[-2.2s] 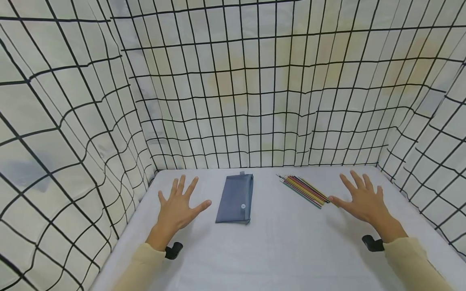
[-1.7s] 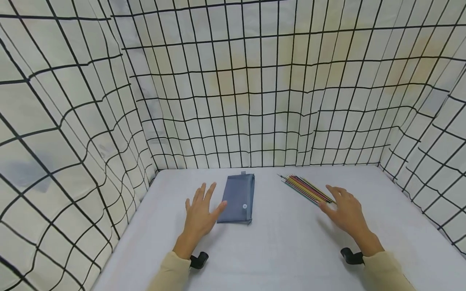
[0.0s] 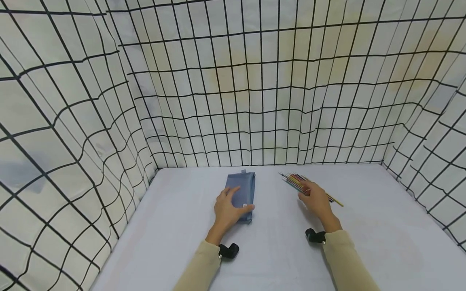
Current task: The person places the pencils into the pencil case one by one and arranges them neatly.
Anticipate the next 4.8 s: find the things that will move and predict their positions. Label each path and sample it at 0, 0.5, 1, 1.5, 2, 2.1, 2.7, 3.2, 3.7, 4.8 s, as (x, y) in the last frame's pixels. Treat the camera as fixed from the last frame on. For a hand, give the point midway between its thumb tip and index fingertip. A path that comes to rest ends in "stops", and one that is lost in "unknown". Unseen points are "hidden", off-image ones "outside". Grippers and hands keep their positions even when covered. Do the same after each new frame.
light blue pencil: (299, 191) (299, 191) (301, 197) (301, 197) (301, 193) (301, 193) (294, 194) (284, 198) (274, 200) (256, 200)
right hand: (290, 188) (292, 192) (293, 195) (293, 195) (291, 191) (291, 191) (285, 188) (276, 191) (265, 195) (246, 191)

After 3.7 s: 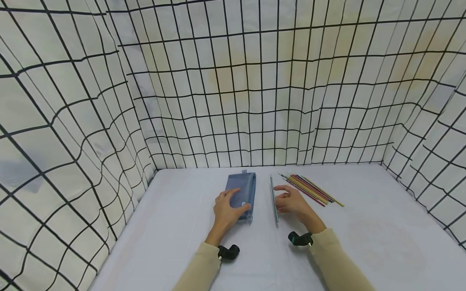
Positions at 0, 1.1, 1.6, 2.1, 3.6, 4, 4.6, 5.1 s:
light blue pencil: (274, 200) (256, 201) (252, 198) (250, 197) hidden hidden hidden hidden
right hand: (265, 195) (246, 191) (243, 190) (241, 191) (287, 185) (291, 186) (293, 189) (293, 193)

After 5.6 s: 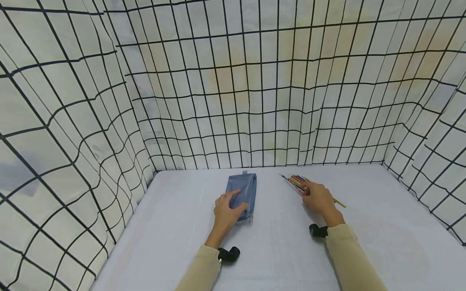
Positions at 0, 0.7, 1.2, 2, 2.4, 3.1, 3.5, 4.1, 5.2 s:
red pencil: (304, 195) (302, 193) (300, 192) (287, 197) (278, 200) (264, 202) (258, 201) (254, 198) (249, 198)
right hand: (293, 192) (290, 189) (289, 187) (277, 191) (269, 194) (255, 197) (249, 195) (245, 192) (241, 190)

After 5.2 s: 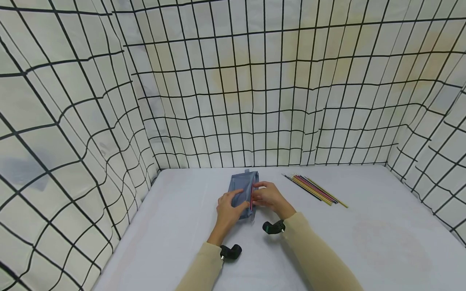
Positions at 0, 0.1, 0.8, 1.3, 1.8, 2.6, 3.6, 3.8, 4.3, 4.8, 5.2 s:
black pencil: (303, 188) (303, 188) (303, 188) (303, 188) (303, 188) (302, 189) (294, 187) (292, 187) (288, 188) (283, 191) (277, 193)
right hand: (243, 189) (243, 190) (258, 188) (283, 183) (293, 183) (294, 188) (289, 190) (287, 188) (281, 187) (276, 188) (271, 190)

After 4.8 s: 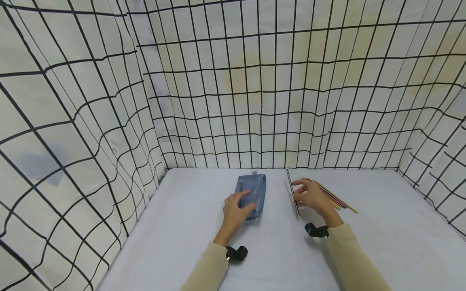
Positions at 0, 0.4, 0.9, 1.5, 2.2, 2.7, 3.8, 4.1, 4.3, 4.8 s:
black pencil: (293, 193) (287, 196) (280, 197) (270, 201) (264, 198) (263, 198) hidden hidden hidden hidden
right hand: (283, 190) (278, 192) (270, 194) (262, 198) (254, 195) (252, 194) (279, 188) (292, 184) (297, 185) (305, 191)

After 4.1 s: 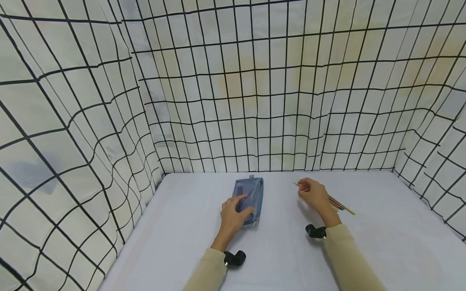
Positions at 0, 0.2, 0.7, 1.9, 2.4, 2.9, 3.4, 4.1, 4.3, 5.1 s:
yellow pencil: (316, 197) (316, 197) (316, 197) (313, 199) (313, 199) (313, 198) (311, 195) (307, 193) (305, 193) (291, 197)
right hand: (290, 187) (295, 187) (302, 193) (305, 195) (304, 197) (303, 195) (300, 190) (297, 185) (295, 184) (281, 190)

